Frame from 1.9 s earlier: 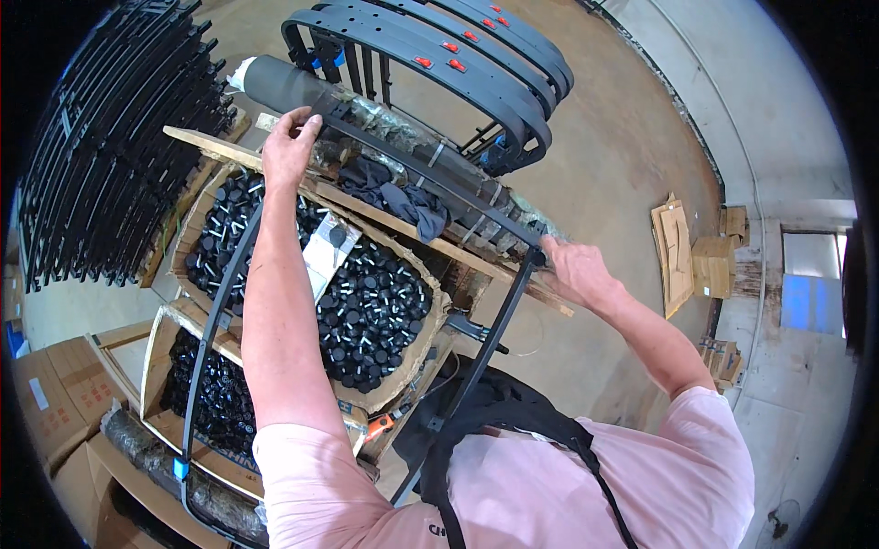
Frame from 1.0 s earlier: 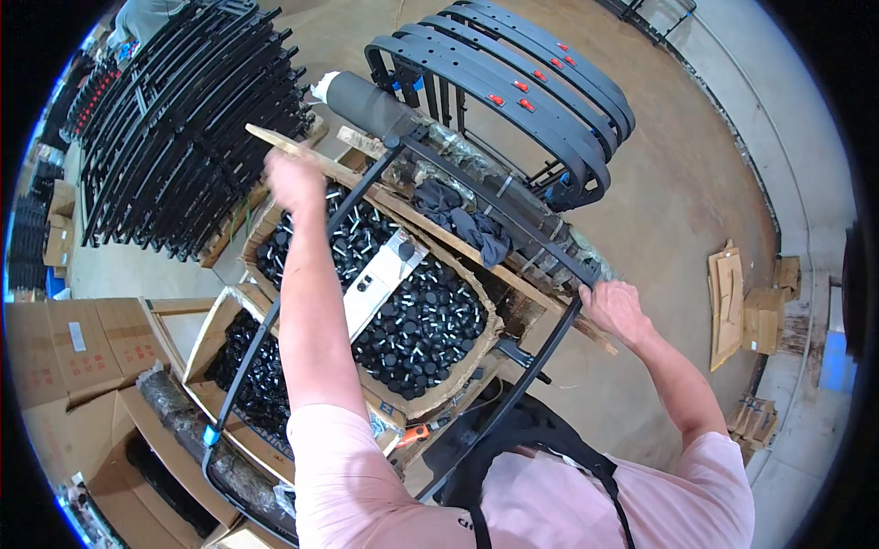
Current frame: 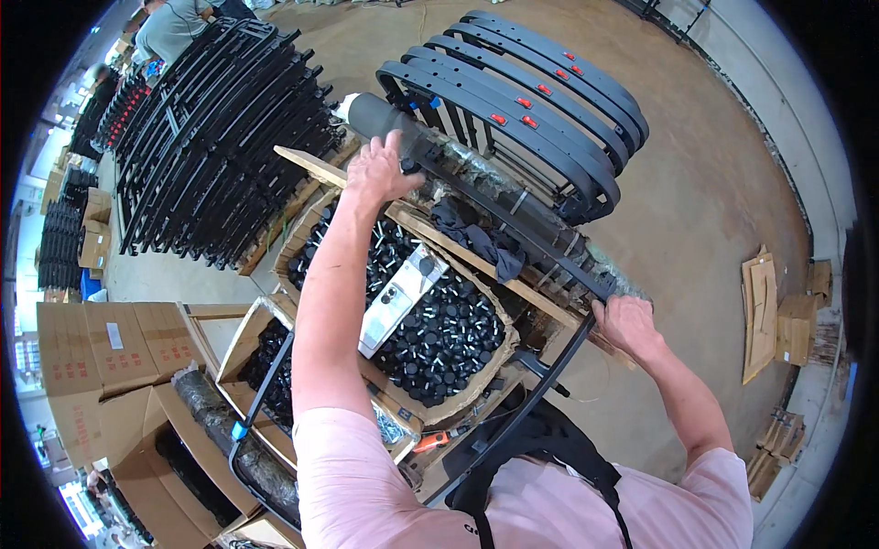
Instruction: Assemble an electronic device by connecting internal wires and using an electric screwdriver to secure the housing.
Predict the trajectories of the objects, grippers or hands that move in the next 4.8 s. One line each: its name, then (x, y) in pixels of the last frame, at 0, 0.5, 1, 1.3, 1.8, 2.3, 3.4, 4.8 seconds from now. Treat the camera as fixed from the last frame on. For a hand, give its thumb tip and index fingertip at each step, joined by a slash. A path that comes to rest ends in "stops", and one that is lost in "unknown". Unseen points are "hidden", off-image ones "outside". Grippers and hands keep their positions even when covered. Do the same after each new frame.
left hand: (421, 158)/(392, 148) (430, 163)/(406, 153) (420, 165)/(397, 158) (425, 160)/(399, 157) (426, 161)/(407, 154) (425, 158)/(411, 162) (315, 236)/(315, 233) (344, 307)/(349, 311)
right hand: (596, 305)/(616, 317) (597, 304)/(616, 314) (597, 303)/(616, 312) (597, 304)/(617, 311) (596, 304)/(616, 312) (596, 303)/(617, 312) (603, 308)/(619, 305) (428, 354)/(409, 318)

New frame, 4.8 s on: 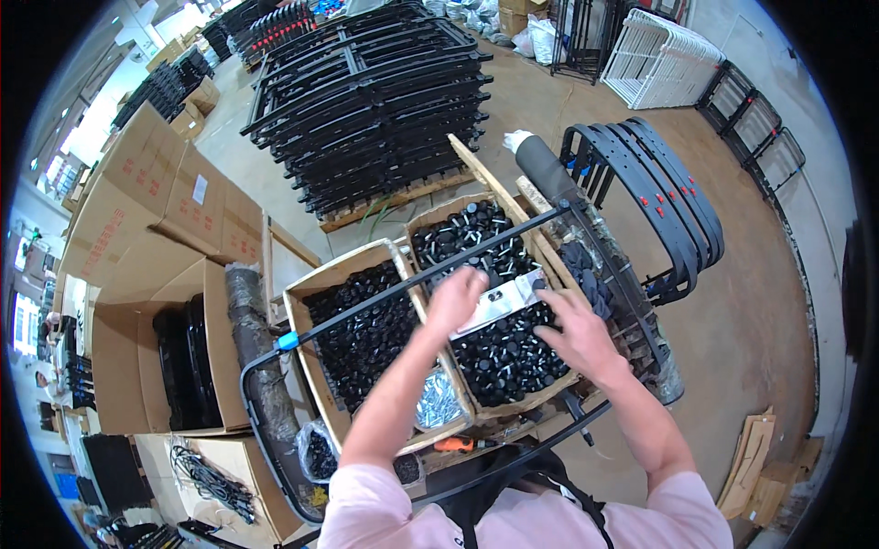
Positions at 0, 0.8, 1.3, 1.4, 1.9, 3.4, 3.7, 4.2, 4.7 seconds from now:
black threaded knob: (477, 268) (418, 439) (426, 461) (433, 465) (480, 476) (506, 448) (508, 449) hidden hidden
black threaded knob: (538, 285) (438, 249) (419, 247) (411, 249) (401, 244) (414, 236) (406, 226) hidden hidden
left hand: (481, 277)/(476, 285) (423, 445)/(424, 430) (430, 467)/(423, 452) (440, 471)/(430, 456) (486, 484)/(475, 466) (512, 463)/(512, 448) (514, 458)/(514, 449) (518, 449)/(505, 434) (520, 443)/(524, 432)
right hand: (546, 336)/(548, 300) (423, 272)/(411, 264) (404, 270)/(409, 260) (398, 269)/(406, 258) (394, 269)/(411, 257) (408, 269)/(420, 256) (398, 265)/(412, 251) (422, 259)/(410, 238) (415, 241)/(405, 232)

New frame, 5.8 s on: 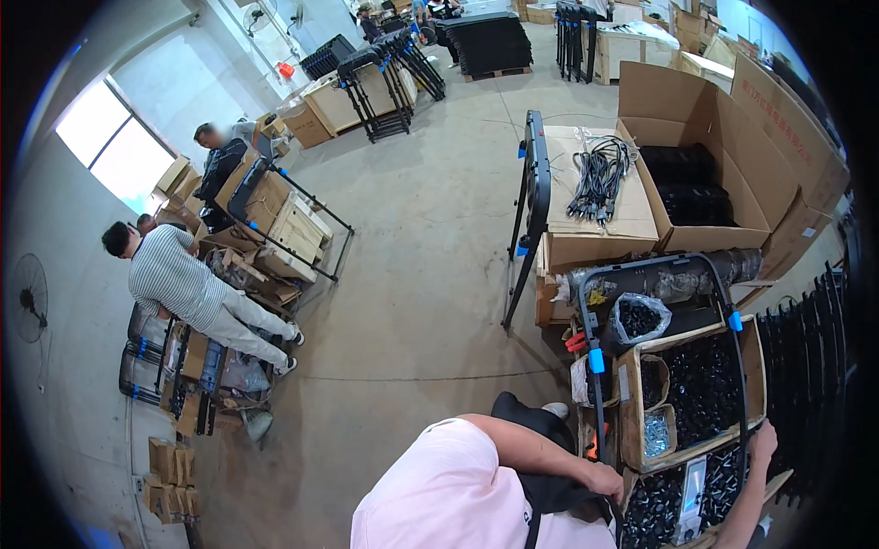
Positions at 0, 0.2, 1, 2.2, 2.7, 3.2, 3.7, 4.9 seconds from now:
black power cord with exposed wires: hidden hidden hidden hidden (615, 176) (616, 161) (612, 158) (685, 198)
left hand: (606, 513)/(611, 507) (603, 509)/(617, 495) (604, 510)/(611, 504) (614, 244)/(616, 243) (624, 184)/(613, 178) (618, 164)/(613, 175) (620, 166)/(622, 169) (663, 214)/(667, 210)
right hand: (758, 435)/(760, 435) (756, 437)/(759, 435) (748, 431)/(756, 426) (592, 514)/(613, 513) (581, 522)/(604, 524) (595, 525)/(602, 529) (598, 522)/(607, 524) (588, 532)/(598, 531)

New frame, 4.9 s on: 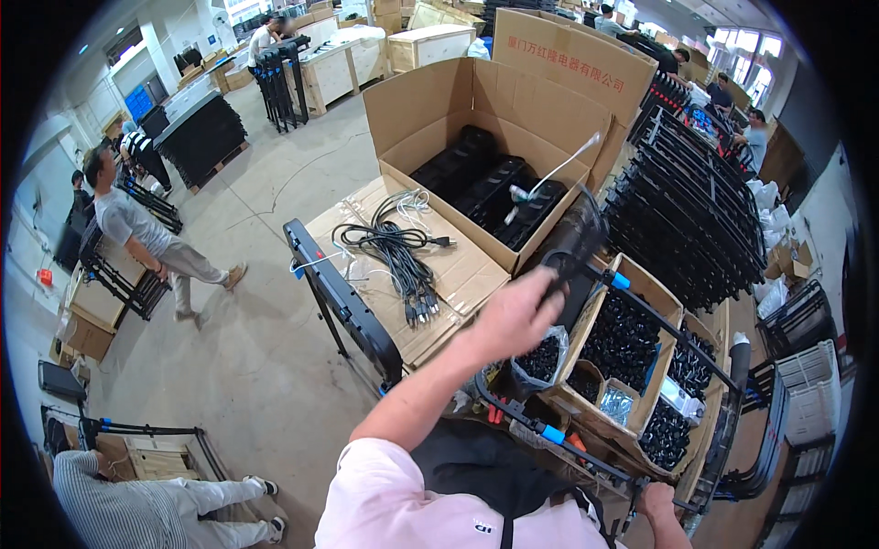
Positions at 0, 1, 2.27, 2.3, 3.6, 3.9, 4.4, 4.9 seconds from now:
black power cord with exposed wires: (570, 261) (547, 400) (418, 428) (414, 425) (579, 440) (588, 456) (624, 453) (669, 481)
bundled black power cord: (398, 236) (398, 236) (436, 233) (438, 243) (445, 254) stops
left hand: (556, 298)/(554, 287) (541, 421)/(536, 414) (434, 433)/(436, 432) (432, 432)/(435, 430) (577, 466)/(579, 484) (580, 497)/(588, 512) (554, 504)/(553, 504) (504, 513)/(496, 499)
right hand: (643, 496)/(647, 488) (634, 456)/(649, 454) (462, 251)/(473, 237) (465, 260)/(478, 242) (623, 318)/(606, 318) (647, 306)/(634, 304) (733, 316)/(716, 306) (672, 490)/(649, 497)

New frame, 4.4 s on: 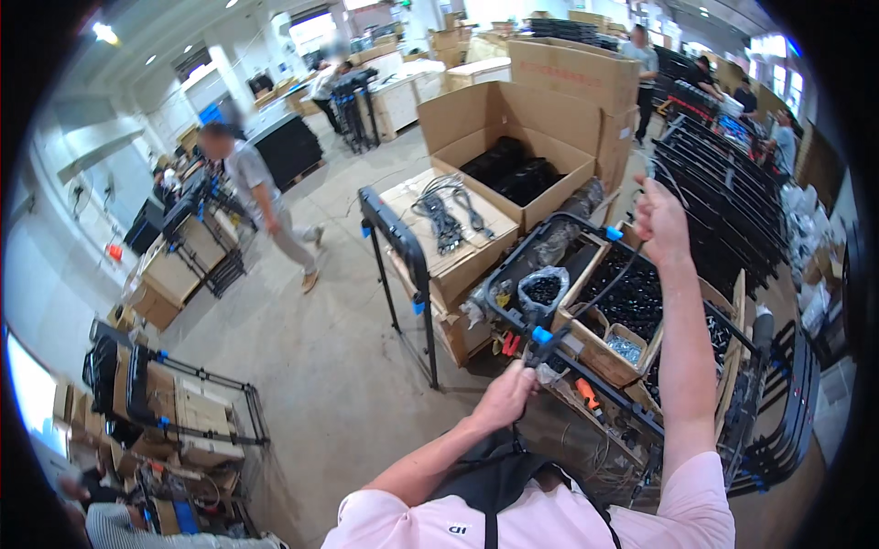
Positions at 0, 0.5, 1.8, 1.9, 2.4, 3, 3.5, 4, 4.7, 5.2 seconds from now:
black power cord with exposed wires: (584, 309) (580, 259) (506, 361) (502, 357) (506, 353) (501, 350) (499, 349) (498, 344) (502, 344) (487, 343)
left hand: (531, 372)/(534, 382) (474, 341)/(470, 329) (502, 339)/(510, 344) (496, 333)/(503, 337) (499, 327)/(507, 331) (503, 329)/(504, 340) (503, 328)/(501, 337) (478, 345)/(478, 350) (498, 334)/(500, 344) (478, 362)/(478, 371)
right hand: (649, 184)/(633, 182) (592, 275)/(567, 274) (510, 375)/(504, 375) (509, 371)/(505, 372) (510, 366)/(505, 371) (506, 362)/(501, 368) (503, 359)/(498, 365) (498, 349)/(493, 352) (495, 350)/(490, 354) (509, 329)/(512, 328)

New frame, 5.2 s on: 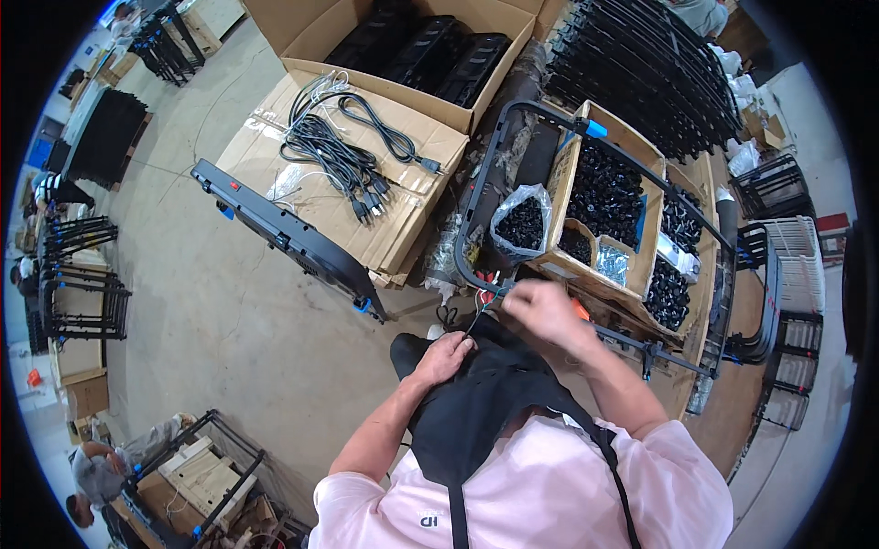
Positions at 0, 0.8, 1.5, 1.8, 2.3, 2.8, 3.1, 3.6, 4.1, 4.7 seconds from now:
black power cord with exposed wires: (475, 320) (471, 317) (469, 319) (474, 302) (484, 279) (484, 272) stops
left hand: (470, 344)/(470, 347) (465, 337)/(467, 339) (460, 342)/(465, 344) (463, 322)/(463, 320) (474, 303)/(478, 302) (478, 296)/(482, 302) stops
right hand: (508, 308)/(506, 299) (494, 252)/(492, 250) (493, 237)/(491, 236) (515, 223)/(512, 222) (526, 174)/(525, 171) (488, 225)/(491, 237) (480, 215)/(486, 224) (485, 214)/(486, 223) (530, 231)/(528, 225) (530, 224)/(528, 213)

